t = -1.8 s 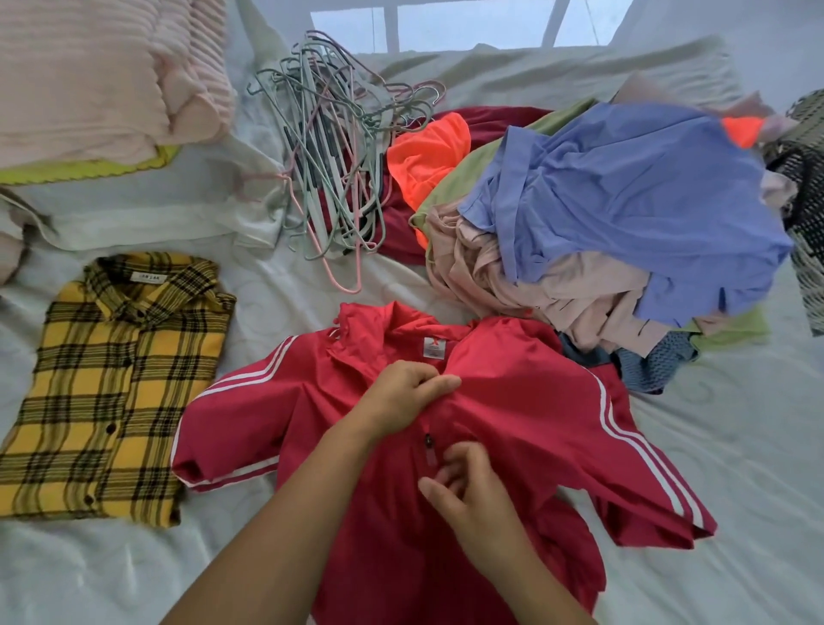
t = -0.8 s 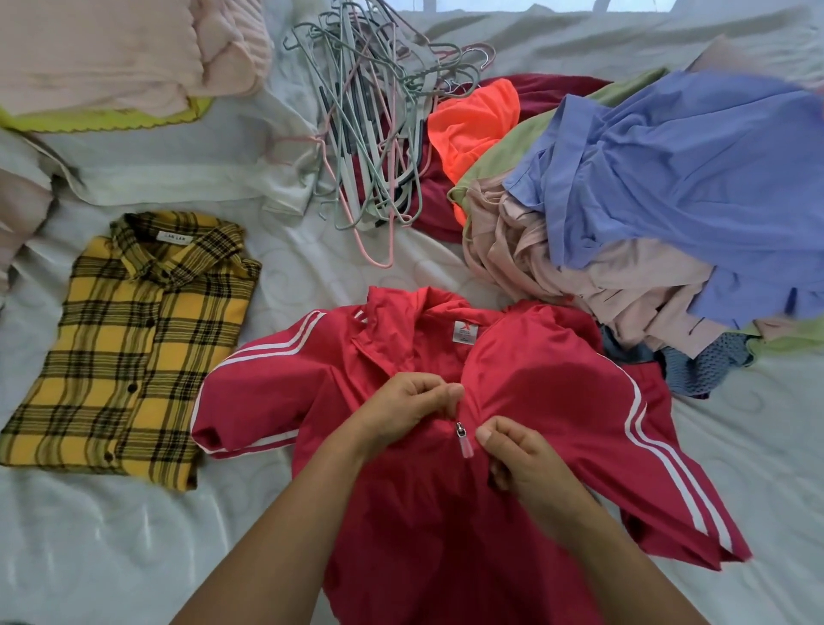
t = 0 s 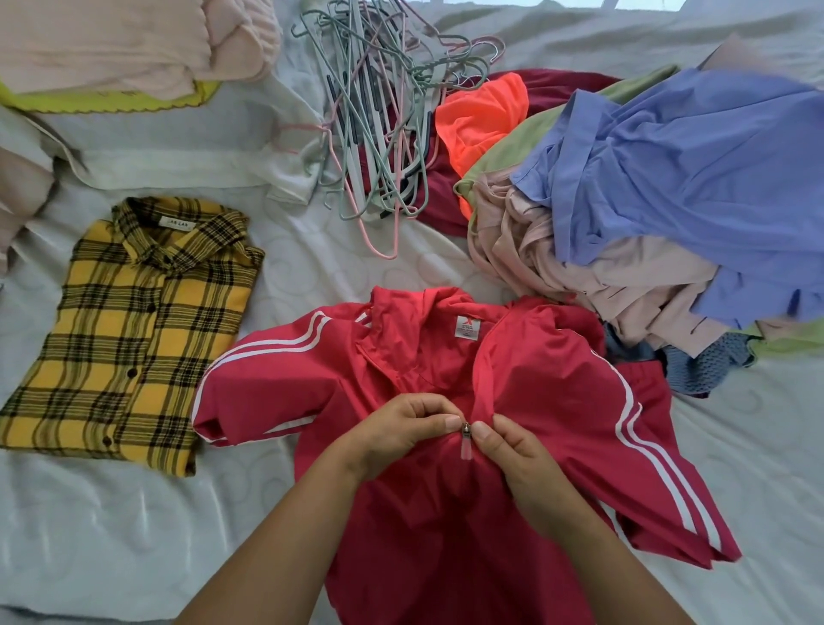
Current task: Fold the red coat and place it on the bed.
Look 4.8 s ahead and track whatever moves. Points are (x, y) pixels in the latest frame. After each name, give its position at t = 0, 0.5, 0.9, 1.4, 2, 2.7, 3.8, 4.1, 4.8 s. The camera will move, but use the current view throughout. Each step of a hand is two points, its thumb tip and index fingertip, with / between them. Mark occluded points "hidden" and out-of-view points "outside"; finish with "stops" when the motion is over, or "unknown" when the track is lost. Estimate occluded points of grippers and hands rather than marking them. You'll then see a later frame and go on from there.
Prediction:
red hooded jacket with white stripes: (461, 464) (470, 475) (472, 464) (463, 458) (459, 448) (461, 463) hidden hidden hidden
left hand: (464, 420)/(469, 429) (486, 435)/(479, 434) (486, 428)/(481, 427) (404, 263)/(402, 264) (331, 369)/(312, 360) (346, 380)/(330, 358) unknown
right hand: (473, 422)/(460, 439) (481, 450)/(496, 462) (461, 476)/(493, 498) (447, 553)/(501, 553) (488, 412)/(498, 411) (572, 392)/(590, 415) unknown

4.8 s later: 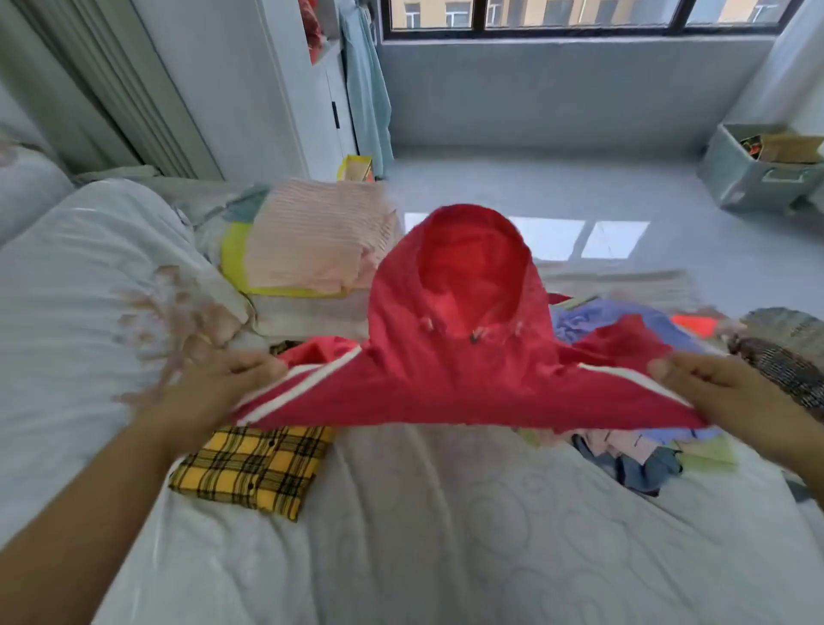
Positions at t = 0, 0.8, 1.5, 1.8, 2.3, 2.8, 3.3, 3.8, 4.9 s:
red hooded jacket with white stripes: (470, 367) (460, 510) (455, 510) (446, 502) (448, 500) (451, 491) (437, 479) (426, 482) (445, 498)
left hand: (295, 374)/(294, 388) (440, 508)/(414, 495) (374, 567)/(376, 528) (429, 517)/(426, 488) (435, 516)/(428, 488) (375, 438)/(351, 417) (366, 414)/(358, 410) (340, 414)/(316, 394) (323, 536)/(320, 504)
right hand: (642, 369)/(634, 393) (491, 512)/(516, 509) (509, 564)/(514, 552) (454, 512)/(453, 486) (450, 520)/(452, 494) (509, 450)/(522, 438) (489, 416)/(503, 398) (427, 453)/(439, 441) (474, 491)/(488, 479)

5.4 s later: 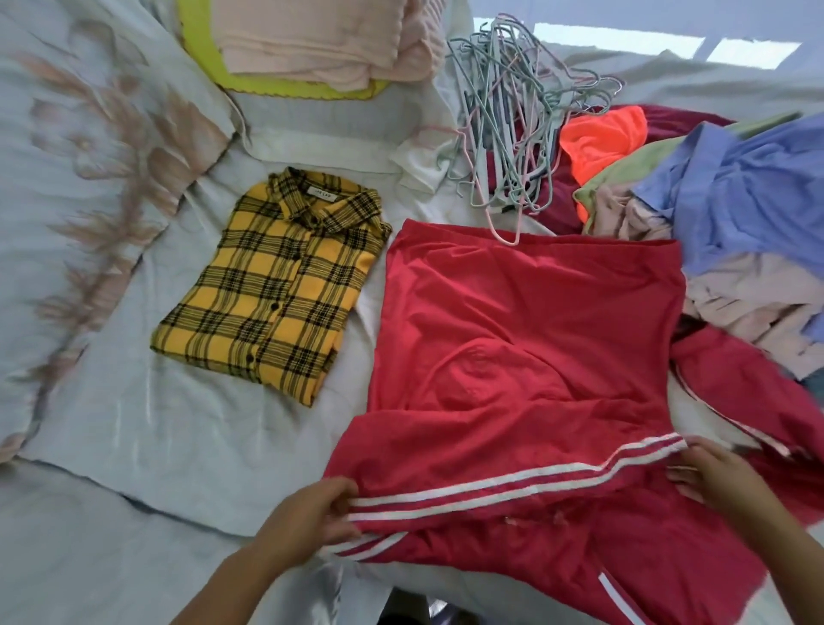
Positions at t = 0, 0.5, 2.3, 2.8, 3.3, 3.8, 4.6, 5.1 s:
red hooded jacket with white stripes: (521, 412) (531, 420) hidden (564, 419) (568, 404) (567, 416) (574, 422) (614, 457)
left hand: (360, 521)/(366, 494) (416, 335)/(393, 339) unknown
right hand: (676, 450)/(655, 440) (673, 438)/(676, 430) unknown

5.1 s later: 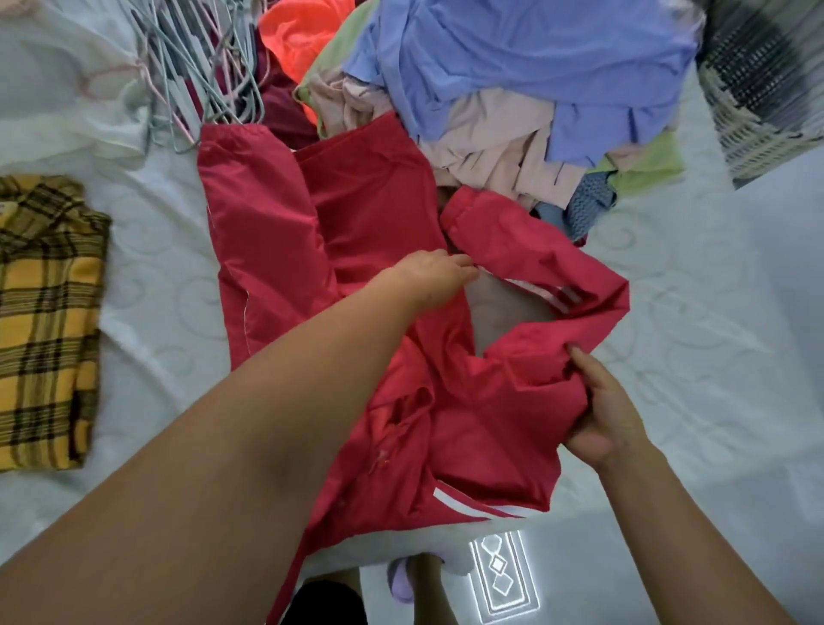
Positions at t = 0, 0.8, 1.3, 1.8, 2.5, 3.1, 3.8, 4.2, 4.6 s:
red hooded jacket with white stripes: (412, 361) (298, 369) (279, 385) (287, 381) (297, 352) (293, 358) (307, 351) (306, 334) (314, 315)
left hand: (453, 270)/(478, 264) (259, 394)/(259, 387) (235, 399)/(230, 401) (259, 436)/(254, 401) (286, 415)/(296, 406) (258, 378)/(276, 374) (273, 269)/(259, 268) (275, 192)/(272, 188) (330, 166)/(302, 147)
right hand: (556, 339)/(531, 341) (300, 421)/(291, 441) (289, 541)/(287, 511) (358, 272)/(363, 280) (362, 375)/(370, 395) (357, 534)/(356, 537) (357, 422)/(370, 420) (361, 410)/(370, 378) (390, 390)/(387, 383)

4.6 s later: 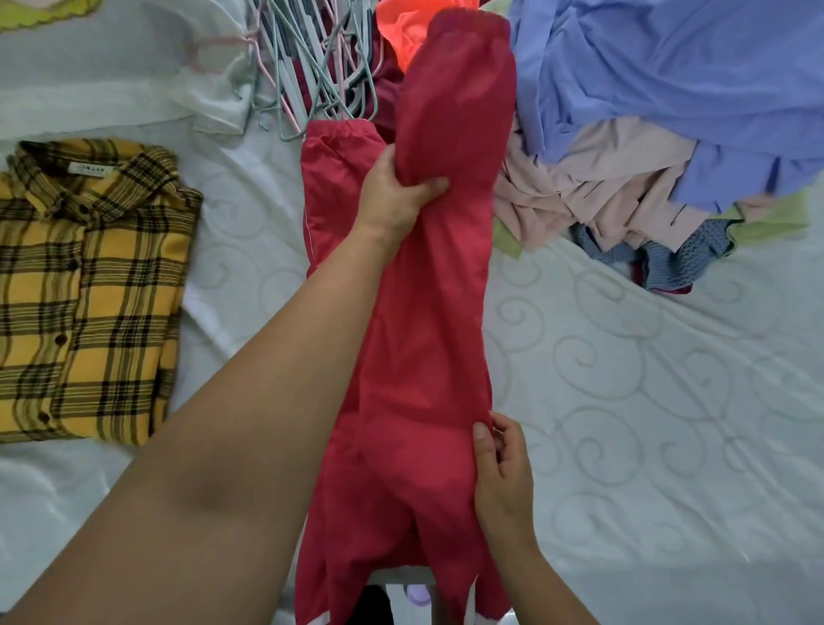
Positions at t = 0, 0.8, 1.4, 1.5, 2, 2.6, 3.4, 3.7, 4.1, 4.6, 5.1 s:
red hooded jacket with white stripes: (412, 335) (400, 355) (398, 357) (402, 364) (404, 417) (392, 247) (358, 410) (348, 449) (86, 340) (56, 312) (47, 303)
left hand: (455, 183)/(422, 156) (441, 309)/(437, 257) (323, 417)/(311, 424) (327, 448)/(330, 466) (300, 526)/(346, 509) (269, 210)/(294, 231) (296, 389)/(298, 400) (268, 426)/(268, 421) outside outside (3, 302)/(5, 260)
right hand: (477, 423)/(477, 417) (408, 416)/(425, 372) (471, 420)/(490, 422) (465, 434)/(476, 455) (466, 498)/(502, 401) (486, 203)/(471, 217) (387, 398)/(410, 400) (375, 436)/(395, 420) (157, 335)/(167, 325) (96, 308)/(123, 304) (120, 300)/(112, 308)

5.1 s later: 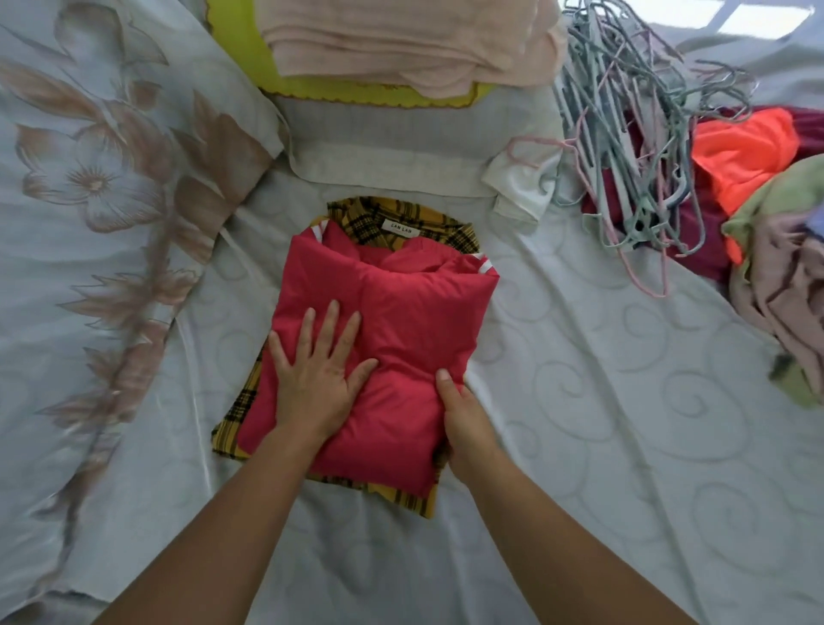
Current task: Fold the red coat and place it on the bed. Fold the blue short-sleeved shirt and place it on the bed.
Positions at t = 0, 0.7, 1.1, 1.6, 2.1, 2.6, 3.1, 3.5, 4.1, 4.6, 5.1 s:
red hooded jacket with white stripes: (373, 354) (379, 371) stops
blue collared shirt: (816, 222) (816, 222) outside (764, 356) (742, 379) (803, 421) outside (823, 385) outside outside (643, 505)
left hand: (374, 358)/(350, 308) (747, 440)/(668, 442) (812, 478)/outside outside outside unknown
right hand: (436, 367)/(423, 372) outside outside outside outside unknown

